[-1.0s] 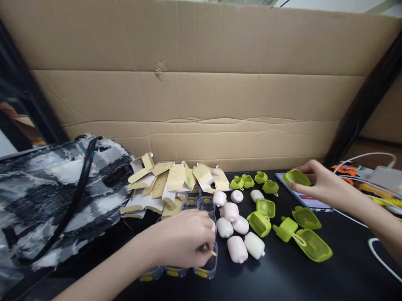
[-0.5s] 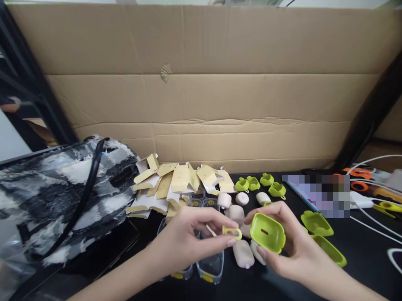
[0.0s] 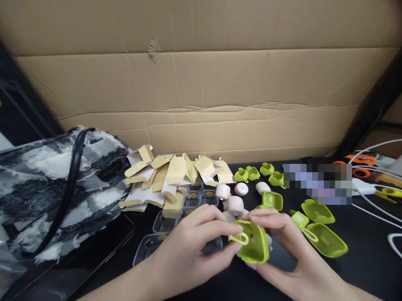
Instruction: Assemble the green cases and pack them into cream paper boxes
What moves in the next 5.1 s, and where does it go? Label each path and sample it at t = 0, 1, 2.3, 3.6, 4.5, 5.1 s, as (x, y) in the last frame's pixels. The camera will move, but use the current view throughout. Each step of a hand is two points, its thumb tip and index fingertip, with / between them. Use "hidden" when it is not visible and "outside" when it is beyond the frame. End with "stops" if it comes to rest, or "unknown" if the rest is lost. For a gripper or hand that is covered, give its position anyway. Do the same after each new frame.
green case cap: (252, 242) (254, 252) (257, 255) (284, 180) (300, 170) (297, 174)
yellow hanging loop: (239, 238) (245, 246) (254, 249) hidden hidden hidden
pale pink case body: (234, 205) (234, 205) (234, 205) (234, 205) (236, 204) (238, 180)
left hand: (236, 242)/(246, 235) (247, 252)/(255, 252) (250, 299)/(262, 254) unknown
right hand: (254, 255)/(251, 225) (257, 257)/(252, 237) (260, 263)/(259, 237) (280, 188)/(279, 168) (292, 178)/(297, 157) (288, 181)/(293, 167)

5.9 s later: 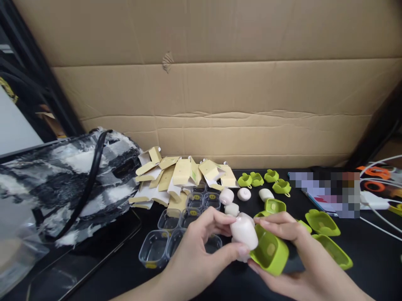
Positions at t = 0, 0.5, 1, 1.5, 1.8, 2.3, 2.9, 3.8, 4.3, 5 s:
green case cap: (270, 250) (269, 254) (272, 262) (281, 277) (269, 296) (238, 270) (241, 277) (238, 275) (255, 253) (296, 202)
pale pink case body: (245, 232) (250, 242) (253, 250) (265, 260) (254, 296) (243, 291) outside (248, 298) (271, 274) hidden
left hand: (245, 248)/(234, 229) (253, 259)/(247, 233) (254, 272)/(248, 245) (255, 261)/(250, 235) (248, 257)/(264, 286) (266, 297)/(251, 277) outside/(248, 283) outside/(245, 288) unknown
right hand: (254, 254)/(257, 226) (255, 261)/(256, 233) (258, 268)/(249, 233) (251, 274)/(267, 246) (247, 288)/(261, 284) (261, 299)/(250, 293) outside (274, 299)/(267, 297) (277, 287)/(268, 255) (283, 197)/(281, 190)

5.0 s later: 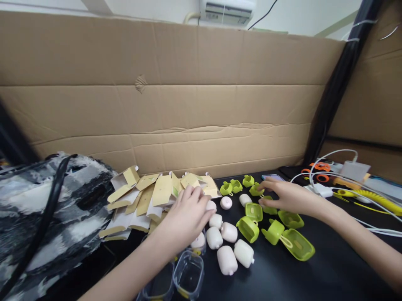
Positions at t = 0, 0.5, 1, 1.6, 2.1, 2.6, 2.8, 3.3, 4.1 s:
green case cap: (236, 186) (236, 185) (239, 202) (247, 235) (260, 247) (222, 238) (226, 240) (227, 248) (238, 193)
pale pink case body: (210, 207) (213, 207) (216, 210) (230, 229) (248, 234) (227, 255) (228, 255) (234, 267) (247, 192)
left hand: (211, 209)/(210, 202) (212, 216)/(216, 205) (224, 213)/(213, 211) (241, 244)/(224, 227) (234, 221)/(233, 216) (241, 235)/(236, 244) (251, 250)/(232, 242) (258, 281)/(237, 250) (227, 228)/(220, 225)
right hand: (260, 202)/(257, 195) (233, 182)/(231, 176) (239, 211)/(236, 189) (239, 246)/(230, 214) (242, 251)/(246, 225) (243, 264)/(240, 256) (247, 260)/(241, 252) (257, 269)/(239, 266) (244, 203)/(245, 184)

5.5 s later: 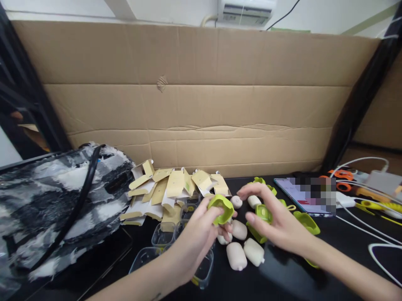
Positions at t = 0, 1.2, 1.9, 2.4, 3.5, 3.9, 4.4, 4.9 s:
green case cap: (220, 209) (232, 233) (236, 244) (243, 262) (243, 246) (250, 246) (241, 238) (244, 240)
pale pink case body: (236, 201) (247, 229) (247, 240) (257, 260) (247, 266) (256, 268) (247, 257) (248, 250)
left hand: (228, 208)/(230, 201) (234, 220)/(245, 230) (234, 231)/(252, 239) (244, 252)/(259, 260) (271, 289)/(255, 259) (294, 299)/(267, 263) (288, 284)/(260, 252) (272, 256)/(264, 246)
right hand: (245, 214)/(239, 199) (251, 242)/(241, 223) (253, 253)/(233, 232) (251, 268)/(237, 245) (267, 268)/(260, 268) (266, 282)/(271, 273) (265, 263)/(261, 257) (260, 274)/(250, 238)

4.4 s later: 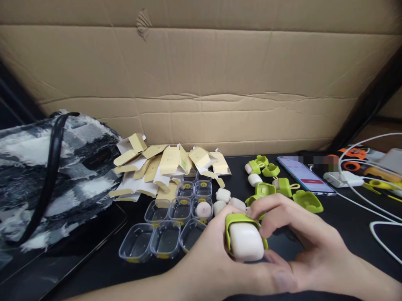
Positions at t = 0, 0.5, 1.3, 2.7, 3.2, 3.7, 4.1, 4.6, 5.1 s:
green case cap: (240, 220) (243, 222) (237, 165) (243, 165) stops
pale pink case body: (246, 242) (248, 234) (236, 171) (242, 171) stops
green case cap: (259, 204) (259, 204) (259, 204) (264, 202) (269, 217) (273, 224) (275, 230) (241, 201) (247, 214)
pale pink case body: (237, 206) (237, 206) (237, 206) (249, 193) (253, 206) (256, 214) (263, 218) (243, 210) (249, 233)
left hand: (296, 275)/(262, 235) (279, 245)/(265, 227) (240, 196)/(232, 185) (262, 193)/(246, 189) (277, 213)/(254, 206) (277, 219)/(257, 216) (271, 203)/(260, 211) (280, 216)/(257, 212) (274, 251)/(260, 217)
right hand: (265, 244)/(263, 242) (258, 254)/(251, 222) (229, 167)/(227, 160) (250, 211)/(253, 184) (249, 224)/(244, 190) (252, 233)/(247, 204) (251, 231)/(265, 210) (258, 222)/(260, 212) (275, 239)/(264, 251)

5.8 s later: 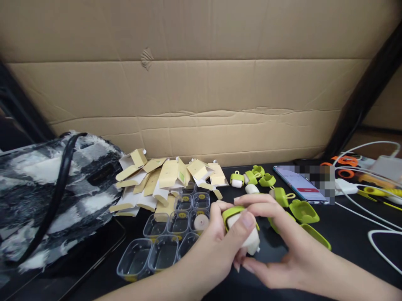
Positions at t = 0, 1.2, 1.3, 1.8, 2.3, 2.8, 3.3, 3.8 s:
green case cap: (234, 214) (236, 201) stops
pale pink case body: (246, 234) (230, 202) stops
green case cap: (262, 202) (262, 202) (261, 203) (260, 180) (252, 191) (251, 214) (256, 224) (245, 240)
pale pink case body: hidden (232, 243) (235, 227) (220, 190) (223, 195) (236, 208) (243, 217) (241, 221)
left hand: (252, 206)/(243, 216) (227, 259)/(231, 243) (241, 249)/(239, 224) (221, 184)/(223, 180) (227, 189)/(221, 190) (246, 212)/(232, 200) (248, 217)/(228, 197) (244, 202)/(255, 218)
right hand: (249, 255)/(244, 217) (258, 195)/(263, 196) (256, 200)/(260, 197) (258, 169)/(261, 174) (246, 204)/(245, 185) (239, 222)/(236, 185) (241, 229)/(238, 209) (242, 260)/(243, 212)

